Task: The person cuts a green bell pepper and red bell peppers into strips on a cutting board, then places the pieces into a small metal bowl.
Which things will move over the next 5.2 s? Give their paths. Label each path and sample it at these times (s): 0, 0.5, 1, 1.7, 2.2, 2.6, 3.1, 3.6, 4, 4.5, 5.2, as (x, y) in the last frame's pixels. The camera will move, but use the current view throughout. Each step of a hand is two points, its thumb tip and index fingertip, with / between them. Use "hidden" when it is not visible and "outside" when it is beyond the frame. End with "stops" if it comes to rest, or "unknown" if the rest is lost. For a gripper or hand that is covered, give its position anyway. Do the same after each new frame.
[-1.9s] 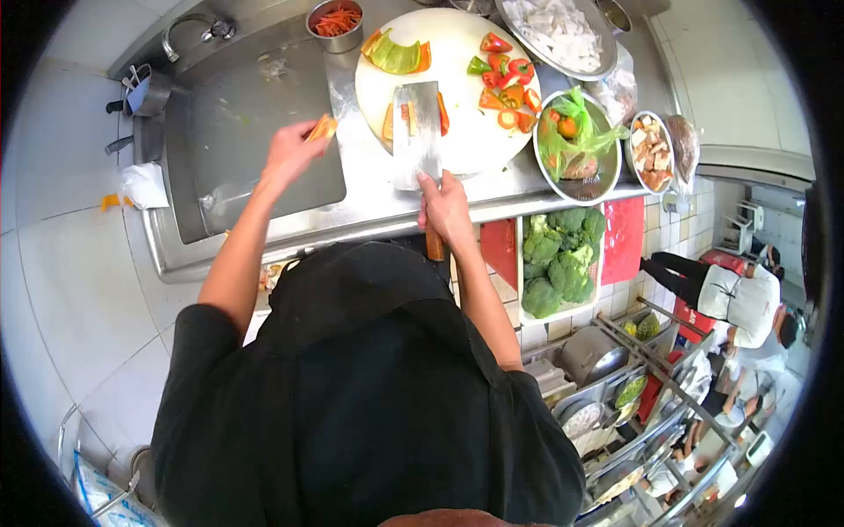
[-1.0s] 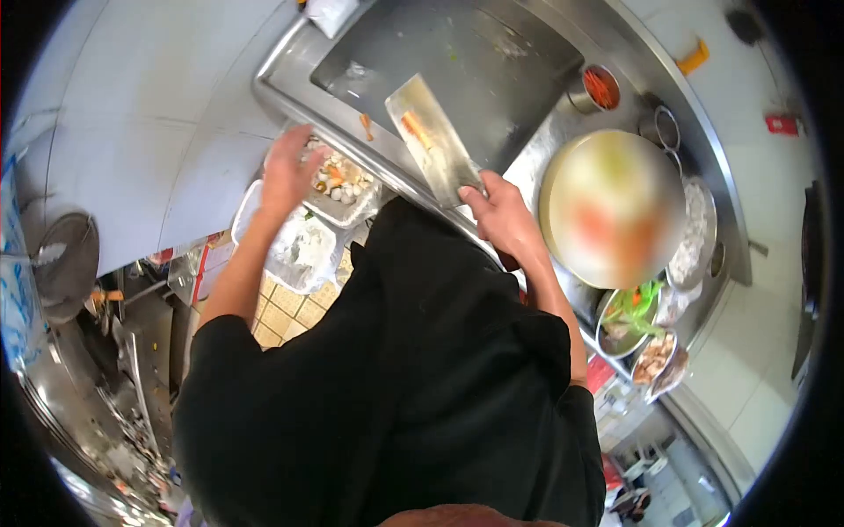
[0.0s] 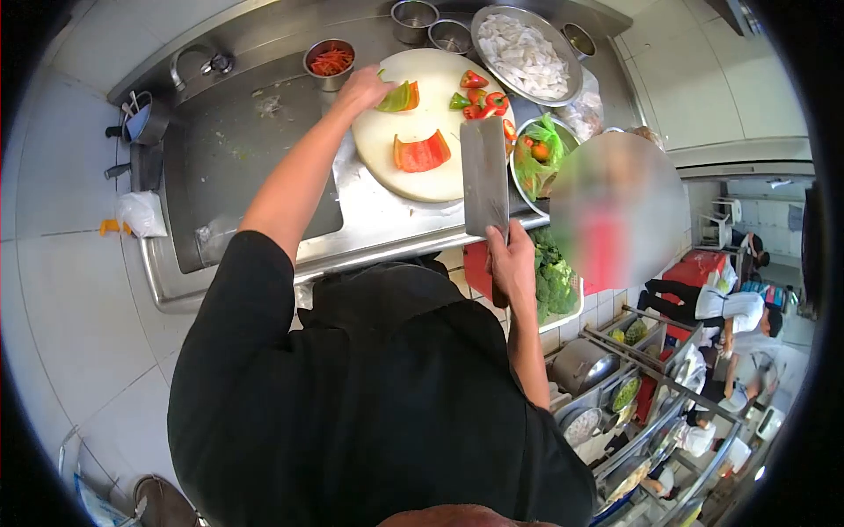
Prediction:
cleaver with wooden handle: (485, 188) (478, 180) (455, 162) (445, 122) (448, 122) (448, 122) (448, 122) (448, 122) (447, 124) (459, 176) (464, 184)
green bell pepper piece: (397, 97) (420, 144) (362, 148) (390, 163) (410, 160) (413, 168) (418, 168) (416, 172) (432, 165) (439, 164) (443, 166)
red bell pepper piece: (421, 154) (439, 146) (383, 130) (416, 150) (400, 153) (388, 156) (374, 159) (371, 153) (443, 163) (446, 161) (372, 156)
left hand: (392, 82)/(378, 67) (395, 136)/(395, 111) (339, 152)/(338, 123) (367, 162)/(372, 134) (393, 141)/(396, 118) (409, 183)/(408, 145) (406, 181)/(405, 160) (424, 185)/(432, 163) (425, 183)/(432, 164) (428, 180)/(439, 165) (431, 179)/(441, 164)
right hand: (490, 229)/(493, 236) (491, 217)/(499, 219) (469, 207)/(472, 194) (463, 169)/(463, 148) (423, 170)/(420, 145) (431, 166)/(423, 145) (428, 165)/(425, 144) (432, 167)/(426, 149) (475, 184)/(474, 170) (470, 235)/(476, 209) (485, 224)/(481, 239)

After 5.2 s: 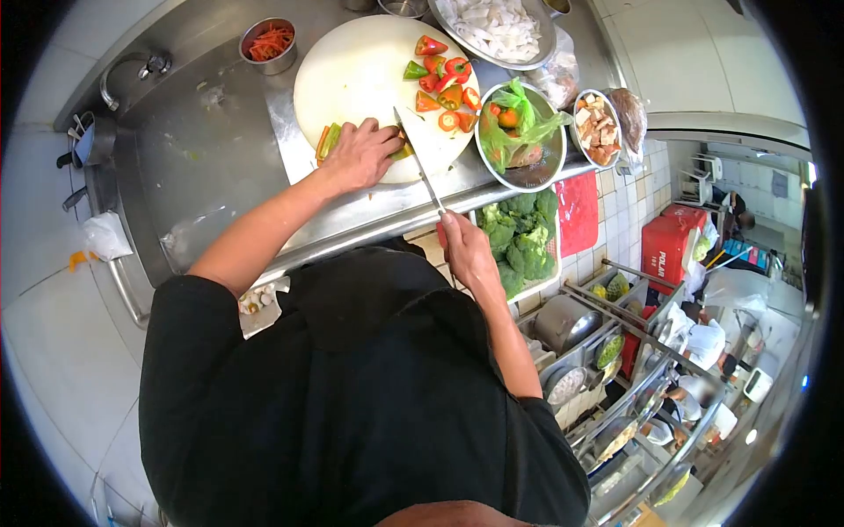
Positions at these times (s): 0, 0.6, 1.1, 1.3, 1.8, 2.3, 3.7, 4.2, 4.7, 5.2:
cleaver with wooden handle: (422, 169) (414, 167) (414, 166) (409, 164) (405, 166) (405, 170) (396, 164) (391, 165) (389, 167) (379, 160)
green bell pepper piece: (400, 148) (398, 149) (395, 149) (393, 151) (389, 151) (387, 150) (379, 151) (375, 156) (371, 155) (365, 158)
left hand: (387, 163)/(396, 145) (387, 161)/(395, 143) (387, 162)/(394, 143) (386, 163)/(392, 144) (385, 162)/(389, 143) (378, 163)/(383, 142) (368, 163)/(375, 145) (369, 167)/(373, 147) (369, 165)/(371, 144) (360, 173)/(367, 147)
right hand: (447, 213)/(445, 225) (437, 210)/(437, 212) (435, 215)/(432, 216) (431, 210)/(428, 213) (423, 209)/(421, 213) (426, 216)/(423, 223) (414, 209)/(410, 217) (410, 209)/(408, 214) (408, 214)/(407, 220) (399, 208)/(401, 210)

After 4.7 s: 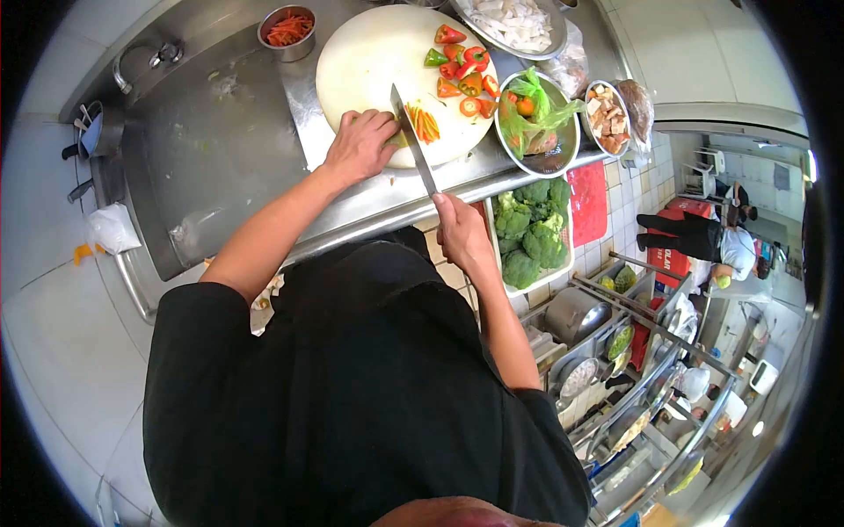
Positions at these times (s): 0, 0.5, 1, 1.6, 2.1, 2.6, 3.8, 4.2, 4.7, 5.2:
cleaver with wooden handle: (417, 148) (406, 142) (414, 142) (411, 141) (412, 145) (408, 145) (402, 151) (395, 139) (396, 149) (408, 142)
green bell pepper piece: (397, 137) (390, 141) (396, 133) (397, 136) (394, 136) (391, 136) stops
left hand: (395, 148)/(397, 127) (385, 156)/(392, 130) (387, 149)/(393, 127) (385, 147)/(393, 126) (387, 148)/(392, 127) (387, 148)/(389, 125) (375, 146)/(381, 130) (375, 146)/(381, 129) (375, 151)/(379, 131) (381, 153)/(387, 133)
right hand: (437, 194)/(433, 201) (427, 189)/(426, 192) (436, 186)/(433, 191) (430, 187)/(430, 190) (435, 193)/(431, 203) (431, 188)/(428, 204) (422, 193)/(421, 195) (418, 185)/(418, 190) (419, 195)/(419, 200) (431, 184)/(423, 197)

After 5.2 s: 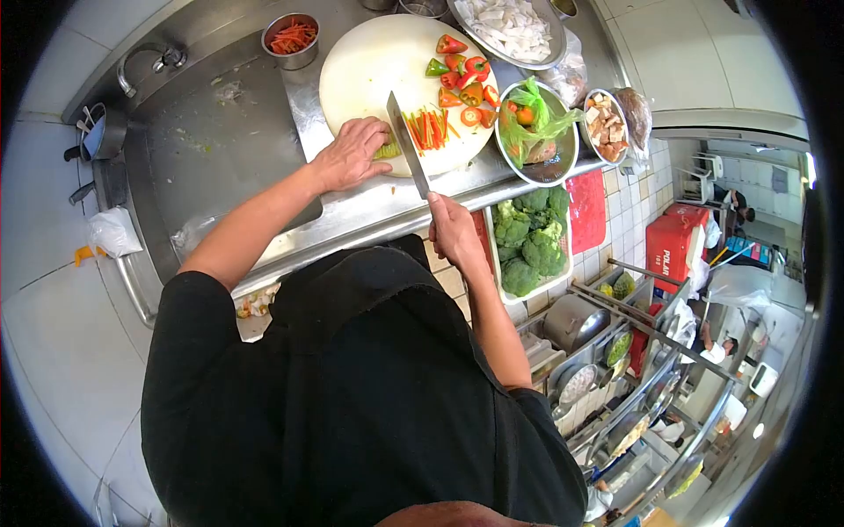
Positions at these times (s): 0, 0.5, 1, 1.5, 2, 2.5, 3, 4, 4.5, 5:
cleaver with wooden handle: (410, 152) (407, 150) (405, 154) (396, 147) (397, 155) (407, 148) (402, 154) stops
left hand: (383, 162)/(389, 143) (377, 156)/(386, 139) (374, 156)/(386, 137) (376, 156)/(384, 137) (375, 158)/(381, 138) (370, 158)/(378, 144) (375, 150)/(380, 139) (372, 147)/(378, 137) (373, 146)/(377, 137) (367, 156)/(380, 141)
right hand: (432, 194)/(424, 206) (427, 197)/(424, 201) (425, 197)/(423, 201) (416, 196)/(414, 200) (414, 199)/(414, 202) (429, 191)/(424, 200) (425, 200)/(424, 204) (419, 196)/(419, 199) (413, 194)/(412, 199) (421, 193)/(415, 203)

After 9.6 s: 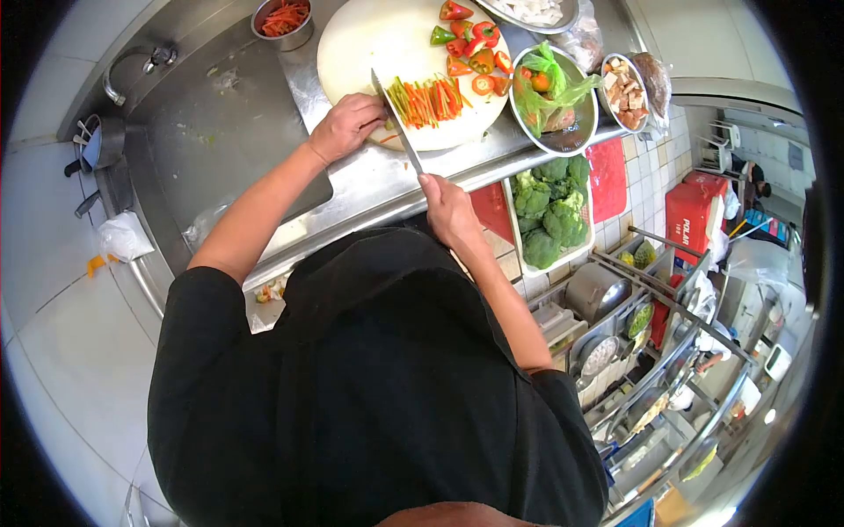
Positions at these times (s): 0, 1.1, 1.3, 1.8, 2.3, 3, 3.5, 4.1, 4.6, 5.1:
cleaver with wooden handle: (401, 129) (402, 128) (406, 138) (406, 136) (403, 136) (420, 125) (412, 127) (409, 130) (402, 135) (400, 125)
green bell pepper piece: (390, 112) (395, 100) (398, 98) (400, 98) (398, 100) (388, 109) (386, 111) (388, 112) (398, 106) (394, 107)
right hand: (424, 176)/(424, 180) (429, 175)/(427, 186) (431, 186)/(430, 194) (435, 185)/(430, 201) (427, 184)/(425, 193) (452, 170)/(449, 205) (443, 176)/(432, 187) (438, 179)/(431, 192) (430, 182)/(427, 190) (430, 171)/(425, 178)

